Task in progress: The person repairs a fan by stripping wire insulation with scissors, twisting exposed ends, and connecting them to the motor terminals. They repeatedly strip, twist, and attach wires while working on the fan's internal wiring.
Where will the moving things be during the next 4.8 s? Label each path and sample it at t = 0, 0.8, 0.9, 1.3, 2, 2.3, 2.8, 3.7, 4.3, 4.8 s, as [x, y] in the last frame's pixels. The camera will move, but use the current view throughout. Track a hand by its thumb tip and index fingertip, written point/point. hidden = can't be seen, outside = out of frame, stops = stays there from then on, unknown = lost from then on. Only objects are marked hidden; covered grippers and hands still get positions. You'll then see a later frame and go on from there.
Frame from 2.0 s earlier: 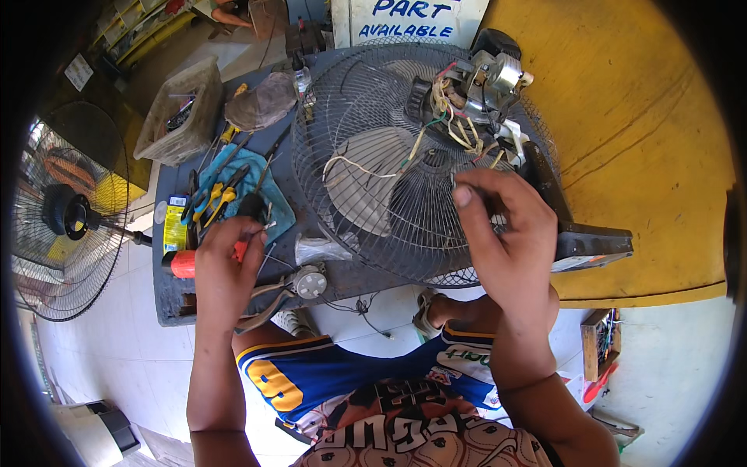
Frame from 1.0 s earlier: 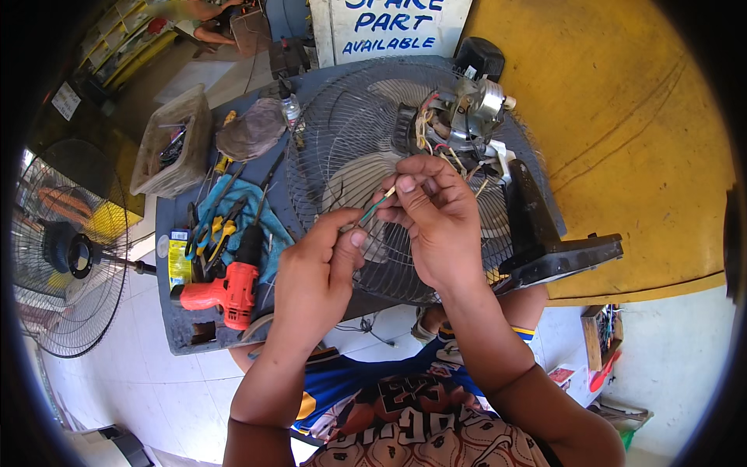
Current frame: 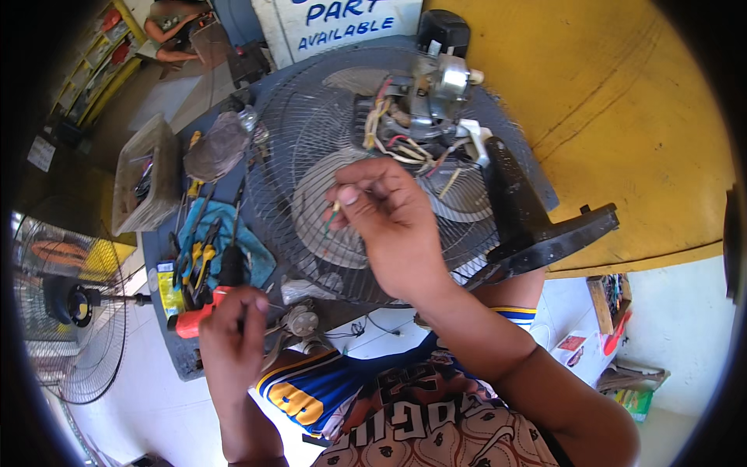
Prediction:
green motor wire with cream sleeve: [337, 207] [365, 218] [341, 218] [348, 216] [337, 229] [333, 233] [351, 209] [348, 218] [347, 209] [348, 207]
thin white wire piece: [271, 305] [232, 275] stops
left hand: [263, 302]/[260, 296] [355, 227]/[354, 239] [342, 232]/[345, 242] [339, 246]/[346, 263] [305, 258]/[310, 246] [341, 268]/[323, 250] [323, 240]/[321, 228] [330, 232]/[323, 219] [331, 220]/[328, 209] [332, 222]/[332, 202]
right hand: [343, 193]/[337, 180] [370, 276]/[378, 254] [377, 280]/[372, 261] [371, 240]/[340, 216] [356, 232]/[347, 215] [349, 241]/[345, 224] [345, 248]/[334, 222] [358, 230]/[343, 204] [357, 222]/[355, 211] [348, 229]/[347, 215]

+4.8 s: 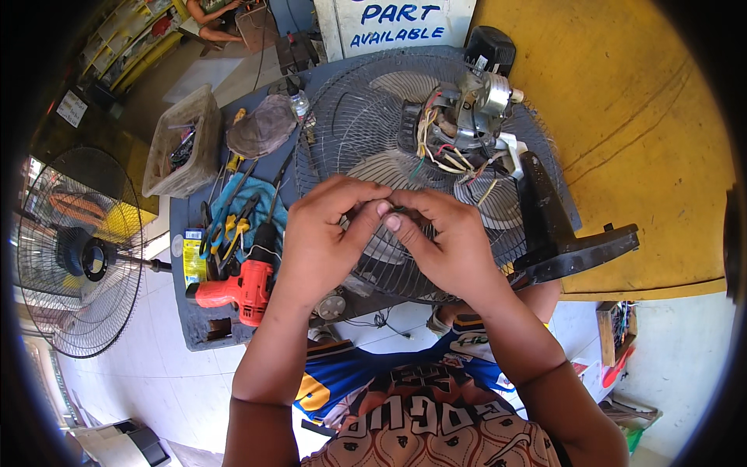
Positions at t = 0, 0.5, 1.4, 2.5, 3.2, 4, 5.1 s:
green motor wire with cream sleeve: [400, 196] [378, 214] [416, 182] [384, 181] [446, 164] [444, 165] [453, 176]
red and gray motor wire: [480, 170] [480, 170] [480, 170] [480, 170] [490, 163] [510, 195] [469, 166]
left hand: [378, 210]/[381, 191] [352, 226]/[349, 220] [381, 216]/[376, 207] [359, 214]/[352, 204] [423, 194]/[422, 187] [451, 191]/[446, 188] [449, 208]/[458, 194]
right hand: [393, 218]/[393, 205] [380, 233]/[377, 212] [409, 218]/[402, 203] [468, 216]/[471, 187] [522, 170]/[508, 160] [529, 196]/[520, 189] [483, 182]/[480, 172]

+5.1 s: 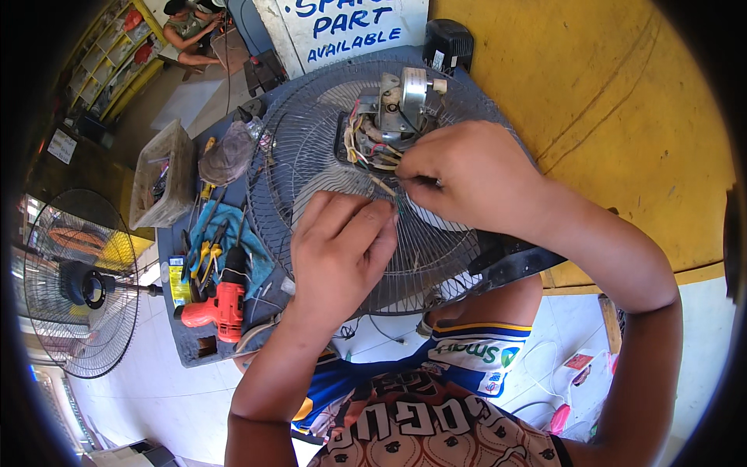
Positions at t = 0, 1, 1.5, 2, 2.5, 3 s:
green motor wire with cream sleeve: [382, 186] [369, 157] [364, 166] [367, 181] [361, 186] [370, 171]
red and gray motor wire: [397, 173] [375, 159] [369, 164] [371, 179] [364, 184] [375, 165]
left hand: [384, 219]/[387, 204] [359, 167]/[357, 171] [345, 185]/[343, 159] [351, 196]/[347, 189] [351, 204]/[357, 208] [342, 190]/[347, 194]
right hand: [418, 187]/[416, 177] [386, 159]/[381, 141] [383, 168]/[384, 154] [384, 182]/[387, 169] [381, 185]/[381, 177] [396, 161]/[392, 151]

